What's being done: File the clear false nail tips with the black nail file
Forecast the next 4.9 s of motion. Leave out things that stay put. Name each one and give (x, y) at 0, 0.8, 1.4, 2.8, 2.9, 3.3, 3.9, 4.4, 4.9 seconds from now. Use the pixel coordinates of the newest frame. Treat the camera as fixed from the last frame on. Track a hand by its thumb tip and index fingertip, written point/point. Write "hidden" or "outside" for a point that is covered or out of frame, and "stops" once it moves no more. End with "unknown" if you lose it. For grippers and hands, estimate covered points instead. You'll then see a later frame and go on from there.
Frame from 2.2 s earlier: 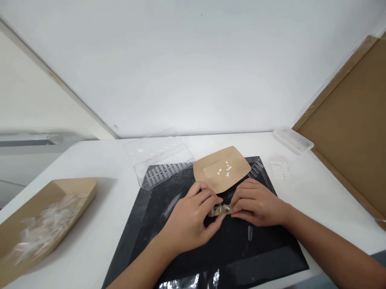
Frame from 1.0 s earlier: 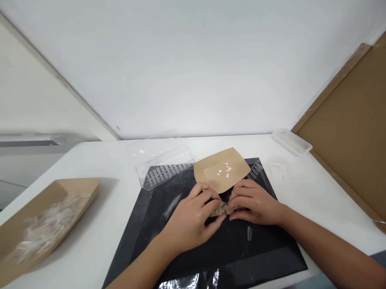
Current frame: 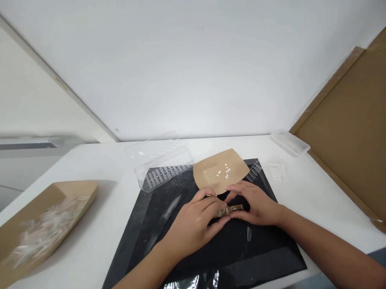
black nail file: (163, 222) (163, 222) (163, 222) (163, 222) (163, 222) (166, 218) (171, 212) (218, 170) (211, 171)
clear false nail tip: (249, 234) (249, 234) hidden (235, 219) (234, 218) (240, 184) (240, 185) (244, 181) (221, 161)
left hand: (227, 216)/(229, 209) (207, 193)/(213, 188) (210, 199)/(217, 197) (227, 220)/(235, 220) (227, 219)/(235, 218) (191, 186)/(186, 181) (168, 213)/(164, 213) (212, 173)/(210, 170) (216, 173)/(216, 170)
right hand: (230, 218)/(225, 190) (248, 242)/(246, 234) (244, 235)/(246, 237) (239, 228)/(236, 228) (239, 220)/(237, 223) (244, 182)/(245, 187) (243, 184)/(245, 188) (245, 180)/(247, 183) (223, 161)/(224, 165)

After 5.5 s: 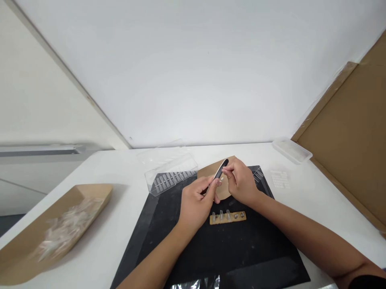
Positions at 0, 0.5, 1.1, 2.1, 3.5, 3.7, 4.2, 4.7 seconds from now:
clear false nail tip: (223, 169) (219, 171) (217, 175) (217, 176) (222, 166) (219, 174) stops
left hand: (218, 180)/(223, 182) (215, 180)/(221, 187) (216, 180)/(219, 191) (216, 181)/(221, 189) (216, 180)/(219, 194) stops

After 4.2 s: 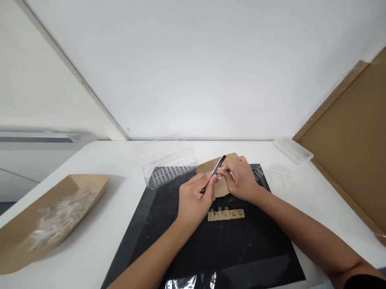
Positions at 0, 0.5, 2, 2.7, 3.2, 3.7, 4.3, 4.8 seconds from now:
black nail file: (213, 175) (212, 175) (216, 175) (216, 175) (211, 188) (188, 200) (159, 215) (159, 215)
clear false nail tip: (218, 170) (218, 169) (237, 155) (222, 168) (238, 180) (236, 193) (231, 198) (233, 205)
left hand: (216, 176)/(218, 191) (216, 176)/(218, 190) (214, 177)/(220, 169) (217, 178)/(218, 168) (213, 189)/(212, 180) unknown
right hand: (221, 164)/(225, 171) (221, 164)/(225, 171) (240, 151)/(240, 157) (225, 167)/(230, 171) (239, 181)/(244, 183) (238, 197)/(243, 198) (235, 203)/(243, 207) (234, 207)/(246, 217)

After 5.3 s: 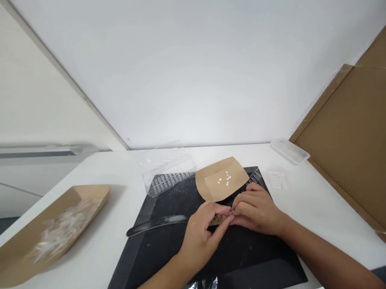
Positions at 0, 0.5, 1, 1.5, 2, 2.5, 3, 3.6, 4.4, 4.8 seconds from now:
clear false nail tip: (232, 212) (231, 212) (234, 206) (242, 215) (241, 214) (242, 214) (243, 215) (241, 215) stops
left hand: (229, 215)/(231, 213) (229, 215)/(227, 213) (221, 212)/(227, 210) (220, 213)/(230, 206) (224, 219)/(233, 212) (223, 219)/(232, 217) (224, 220)/(232, 219) (225, 221)/(233, 219) (226, 220)/(232, 222) (230, 220)/(236, 220)
right hand: (228, 220)/(238, 215) (227, 226)/(233, 212) (231, 218)/(238, 204) (239, 232)/(244, 212) (240, 231)/(244, 212) (239, 230)/(245, 213) (243, 232)/(245, 209) (239, 226)/(242, 214) (239, 226)/(248, 220) (239, 227)/(246, 217)

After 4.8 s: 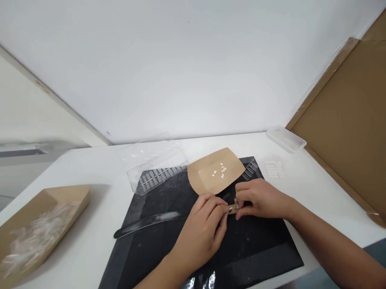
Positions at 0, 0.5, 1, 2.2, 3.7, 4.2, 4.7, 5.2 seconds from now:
clear false nail tip: (236, 205) (230, 209) (227, 209) stops
right hand: (235, 219)/(243, 209) (230, 219)/(231, 212) (230, 212)/(229, 212) stops

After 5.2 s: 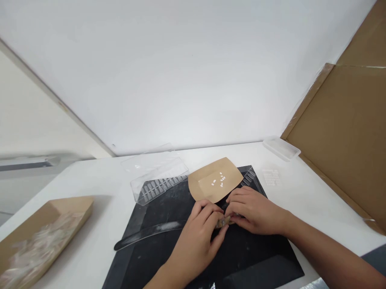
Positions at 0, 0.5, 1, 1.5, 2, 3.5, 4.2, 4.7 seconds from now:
clear false nail tip: (226, 218) (226, 215) (227, 212) (223, 218) (228, 218) (227, 220) (231, 228) (232, 225)
left hand: (224, 223)/(227, 225) (224, 224)/(227, 225) (223, 224)/(226, 221) (223, 223)/(225, 215) (224, 224)/(226, 218) (225, 224)/(226, 223) stops
right hand: (231, 219)/(229, 219) (231, 215)/(229, 215) (230, 208)/(228, 208) (227, 218)/(226, 217) (231, 216)/(228, 216) (236, 217)/(230, 221) (237, 229)/(232, 228) (233, 226)/(233, 226)

